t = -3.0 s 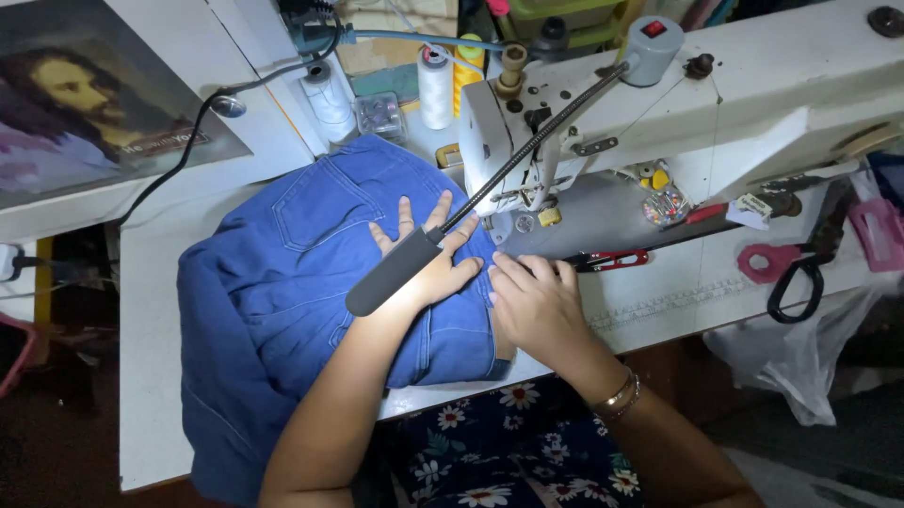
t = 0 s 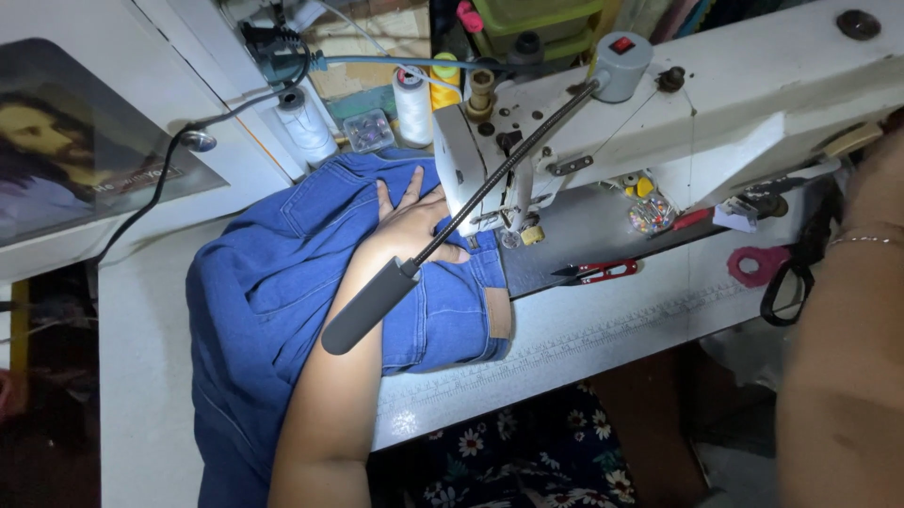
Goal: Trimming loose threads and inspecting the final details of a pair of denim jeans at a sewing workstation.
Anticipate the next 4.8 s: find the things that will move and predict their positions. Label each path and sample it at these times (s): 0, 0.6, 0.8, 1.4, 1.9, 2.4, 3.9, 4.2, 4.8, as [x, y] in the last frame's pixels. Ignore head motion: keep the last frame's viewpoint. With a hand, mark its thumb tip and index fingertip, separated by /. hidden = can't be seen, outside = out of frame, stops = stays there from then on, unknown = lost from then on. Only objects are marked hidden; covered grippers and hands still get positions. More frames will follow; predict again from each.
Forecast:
left hand: [467, 260]/[471, 199] [472, 250]/[461, 205] [481, 260]/[455, 227] [485, 261]/[463, 197] [485, 260]/[461, 202] [489, 266]/[462, 196] [464, 261]/[455, 218] [466, 254]/[455, 213] [462, 241]/[450, 199]
right hand: [896, 94]/[881, 97] [873, 149]/[874, 141] [742, 202]/[752, 172] [723, 208]/[747, 179] [727, 208]/[746, 181] [731, 215]/[730, 197] [512, 296]/[485, 286] [506, 291]/[482, 280] [501, 281]/[482, 268]

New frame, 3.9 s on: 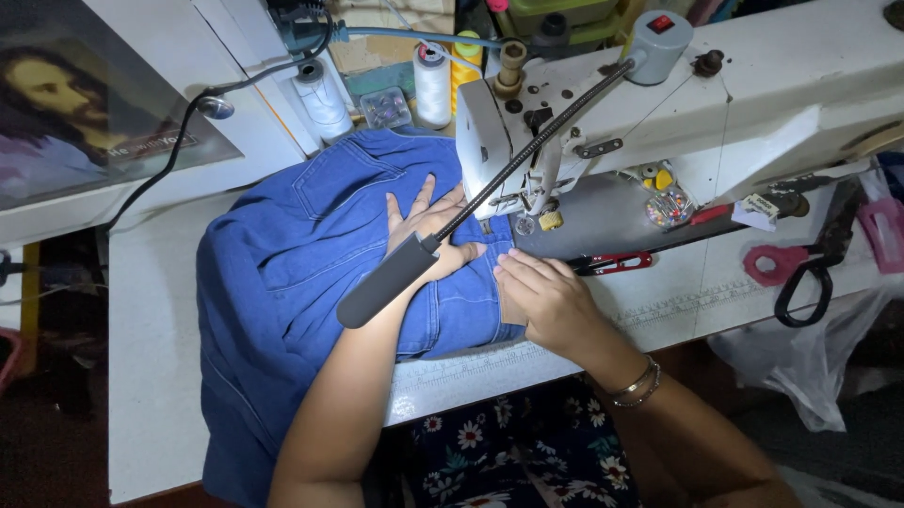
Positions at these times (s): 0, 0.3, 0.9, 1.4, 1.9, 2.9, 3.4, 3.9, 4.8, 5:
left hand: [480, 251]/[472, 206] [482, 244]/[472, 201] [478, 230]/[467, 186] [476, 233]/[468, 184] [475, 232]/[467, 184] [472, 215]/[465, 174] [492, 265]/[472, 223] [502, 268]/[472, 216] [499, 260]/[471, 218] [498, 256]/[473, 216]
right hand: [528, 290]/[500, 278] [521, 285]/[497, 272] [517, 274]/[497, 259] [527, 277]/[495, 263] [523, 277]/[495, 263] [519, 266]/[492, 250] [522, 286]/[503, 266] [794, 217]/[814, 188] [783, 217]/[808, 180] [783, 216]/[807, 181]

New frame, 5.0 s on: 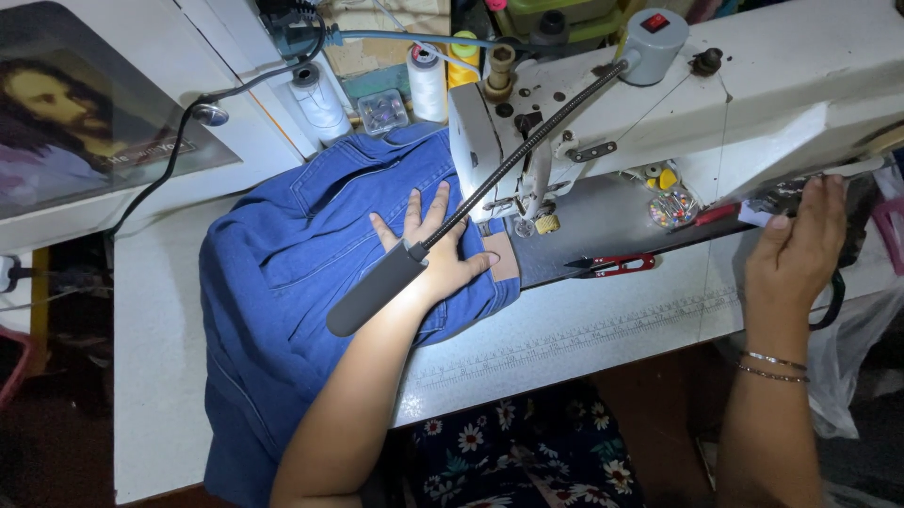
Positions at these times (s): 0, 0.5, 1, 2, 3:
left hand: [494, 259]/[470, 218] [490, 253]/[463, 201] [492, 260]/[467, 217] [492, 257]/[469, 213] [497, 256]/[464, 204]
right hand: [786, 217]/[812, 180] [791, 218]/[796, 197] [783, 212]/[779, 204] [789, 215]/[802, 190] [783, 218]/[818, 184]

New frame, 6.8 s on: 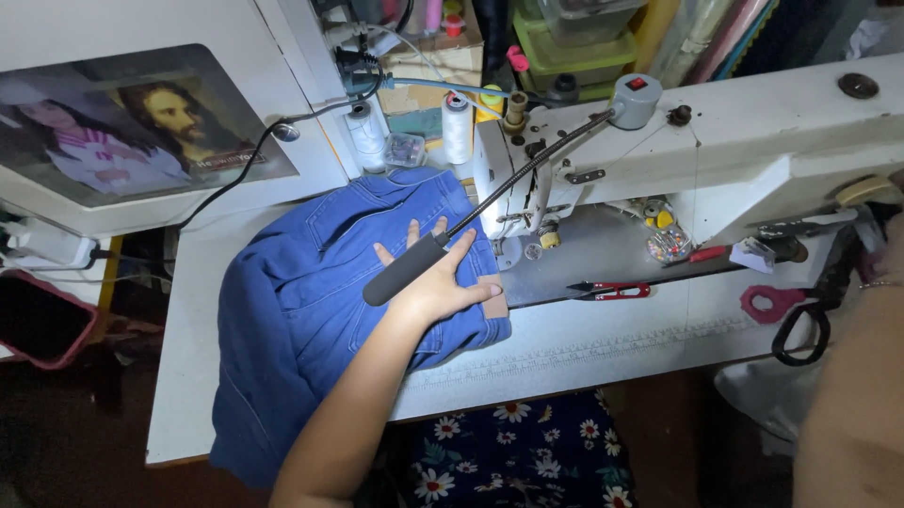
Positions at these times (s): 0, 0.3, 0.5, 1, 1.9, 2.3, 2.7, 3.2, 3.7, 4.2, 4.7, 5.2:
blue denim jeans: [332, 296] [322, 298] [316, 300] [319, 297] [322, 303] [321, 298] [315, 297] [308, 298] [309, 298] [311, 300] stops
red thread snips: [612, 291] [612, 291] [612, 291] [591, 290] [486, 309] [501, 331] [478, 334] [494, 335] [474, 298] [467, 291] [521, 291] [463, 282]
left hand: [503, 294]/[472, 232] [496, 324]/[470, 254] [490, 328]/[475, 256] [481, 337]/[499, 264] [483, 336]/[491, 249] [461, 296]/[462, 280] [464, 296]/[454, 272] [447, 288]/[448, 274] [444, 273]/[444, 254] [444, 271]/[446, 254] [424, 283]/[412, 251] [430, 319]/[434, 278]

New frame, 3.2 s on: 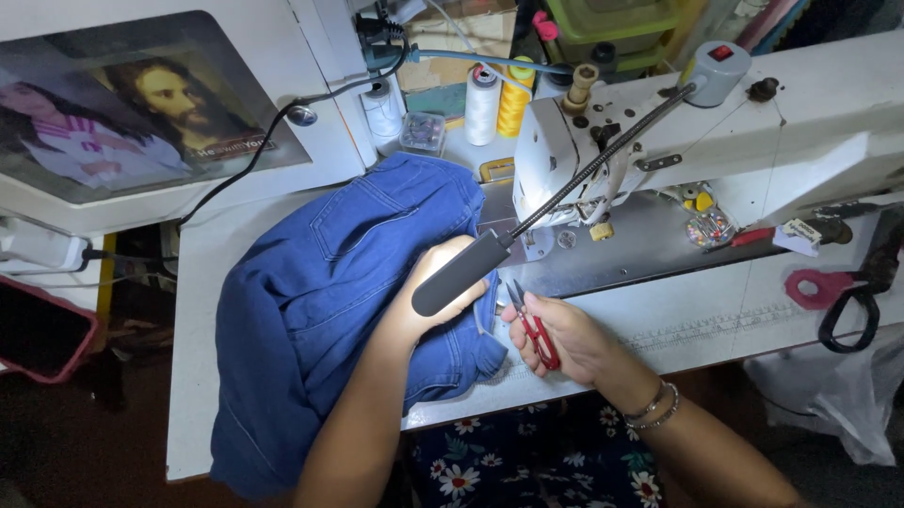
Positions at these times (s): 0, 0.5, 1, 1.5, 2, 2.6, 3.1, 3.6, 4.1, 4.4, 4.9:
blue denim jeans: [336, 296] [337, 296] [337, 298] [331, 299] [335, 304] [333, 305] [327, 310] stops
red thread snips: [534, 329] [511, 290] [506, 283] [563, 282] [499, 273] [500, 290] [501, 308] [504, 292] [506, 277] [507, 269] [501, 283]
left hand: [483, 280]/[484, 265] [479, 265]/[478, 243] [478, 262]/[478, 243] [458, 276]/[442, 241] [467, 314]/[468, 270] [448, 297]/[461, 228] [459, 277]/[465, 244] [461, 275]/[468, 244] [461, 278]/[466, 244] [457, 282]/[451, 215] [450, 278]/[456, 238]
right hand: [527, 293]/[510, 315] [500, 282]/[495, 286] [500, 287]/[500, 286] [553, 294]/[559, 276] [490, 270]/[480, 246] [490, 256]/[493, 268] [482, 310]/[480, 293] [490, 282]/[481, 260] [485, 281]/[476, 269] [484, 272]/[489, 236] [480, 239]/[472, 236]

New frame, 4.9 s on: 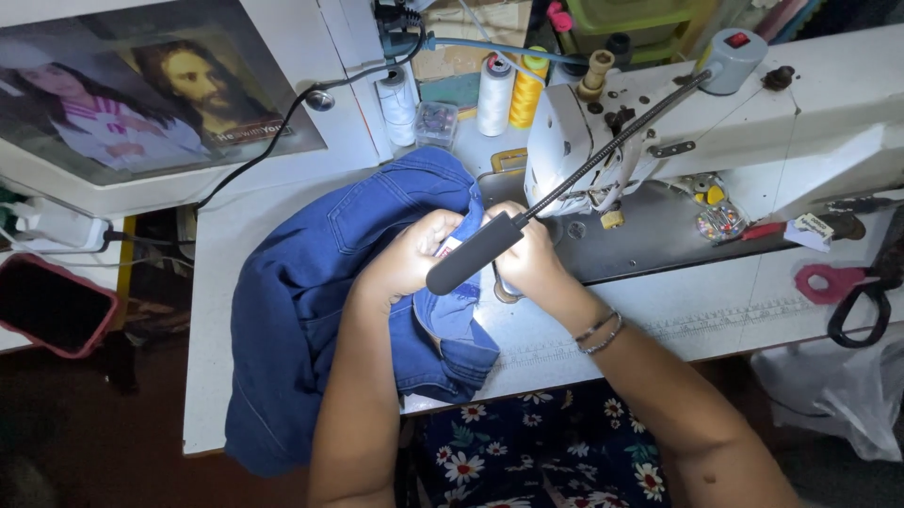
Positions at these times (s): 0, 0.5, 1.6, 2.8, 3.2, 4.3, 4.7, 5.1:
blue denim jeans: [336, 288] [338, 286] [356, 290] [353, 289] [357, 289] [379, 263] [381, 264] [367, 284]
red thread snips: [511, 267] [504, 282] [539, 276] [556, 277] [545, 276] outside outside hidden
left hand: [459, 262]/[466, 223] [469, 265]/[484, 234] [504, 248]/[502, 246] [510, 254]/[507, 251] [519, 269]/[518, 265] [523, 302]/[504, 235] [520, 298]/[500, 232] [498, 302]/[491, 238]
right hand: [490, 223]/[483, 220] [487, 270]/[488, 275] [516, 291]/[524, 261] [538, 285]/[538, 264] [529, 288]/[526, 273] outside [893, 352]/[892, 364] outside

